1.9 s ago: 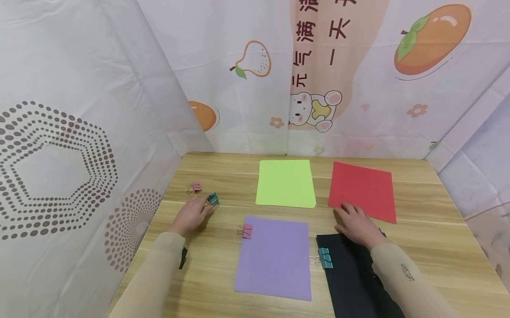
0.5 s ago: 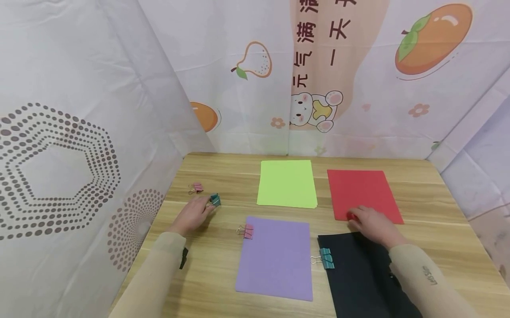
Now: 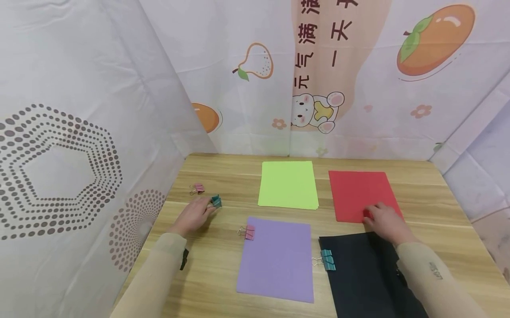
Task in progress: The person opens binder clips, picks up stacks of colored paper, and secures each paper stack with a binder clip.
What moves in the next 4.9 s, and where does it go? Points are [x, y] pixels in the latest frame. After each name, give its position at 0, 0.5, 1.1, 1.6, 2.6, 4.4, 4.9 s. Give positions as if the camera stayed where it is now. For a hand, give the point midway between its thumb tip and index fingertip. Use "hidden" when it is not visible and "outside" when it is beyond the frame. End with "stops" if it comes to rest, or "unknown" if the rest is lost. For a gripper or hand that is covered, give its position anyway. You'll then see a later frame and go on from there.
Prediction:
right hand: [367, 221] [381, 217] [388, 219] stops

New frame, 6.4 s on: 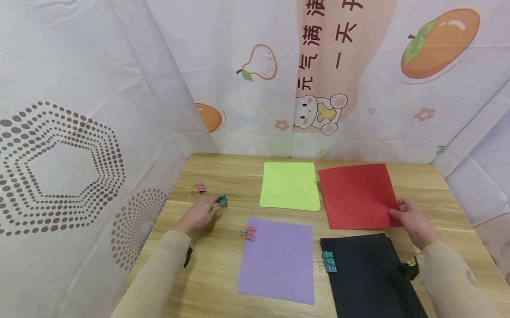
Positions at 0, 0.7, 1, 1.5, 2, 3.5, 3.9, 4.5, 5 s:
teal binder clip: [222, 201] [228, 200] [231, 199] [237, 196] [244, 194] [261, 188] [265, 188] stops
red paper stack: [359, 197] [356, 193] [351, 192] [344, 193] [337, 193] [319, 193] [315, 195] stops
left hand: [217, 206] [223, 202] [227, 202] [233, 203] [239, 199] [257, 194] [261, 191] stops
right hand: [392, 209] [386, 203] [381, 202] [375, 200] [367, 198] [350, 196] [346, 196] stops

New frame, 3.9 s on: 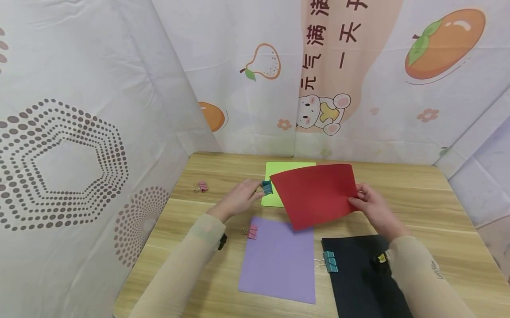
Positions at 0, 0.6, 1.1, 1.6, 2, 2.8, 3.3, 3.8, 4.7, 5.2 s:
red paper stack: [317, 195] [314, 196] [315, 196] [312, 197] stops
right hand: [348, 196] [346, 196] [347, 196] [344, 199] [340, 201] [336, 202] stops

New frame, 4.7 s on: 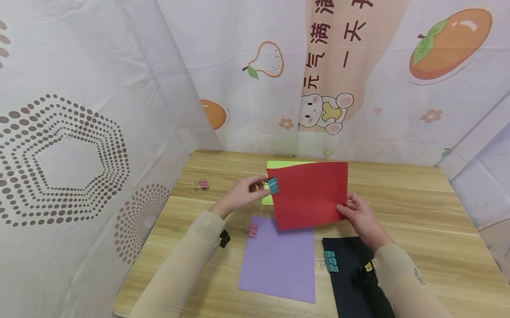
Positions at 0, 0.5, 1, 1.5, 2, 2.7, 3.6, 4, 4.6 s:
teal binder clip: [273, 185] [274, 186] [275, 185] [276, 185] [277, 185] [280, 185] [292, 181] [297, 179] [305, 176]
red paper stack: [309, 195] [311, 195] [312, 195] [313, 195] [314, 196] [317, 197] [328, 195] [332, 193] [340, 192]
left hand: [268, 189] [267, 188] [267, 187] [266, 186] [266, 186] [263, 186] [256, 191] [253, 193] [248, 195]
right hand: [337, 203] [339, 204] [340, 203] [341, 203] [342, 204] [346, 204] [357, 205] [362, 204] [369, 205]

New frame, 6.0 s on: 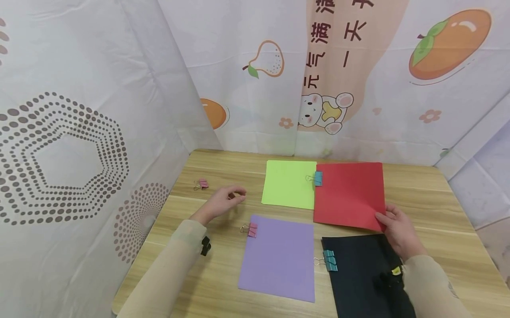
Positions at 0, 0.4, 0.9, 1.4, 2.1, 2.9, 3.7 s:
teal binder clip: [318, 178] [321, 179] [324, 180] [327, 183] stops
red paper stack: [349, 195] [352, 196] [354, 198] [358, 200] stops
left hand: [243, 197] [242, 197] [239, 197] [236, 197] [228, 196] [219, 192] [212, 190]
right hand: [377, 211] [379, 212] [382, 212] [388, 211] [390, 209] [392, 212] [394, 213]

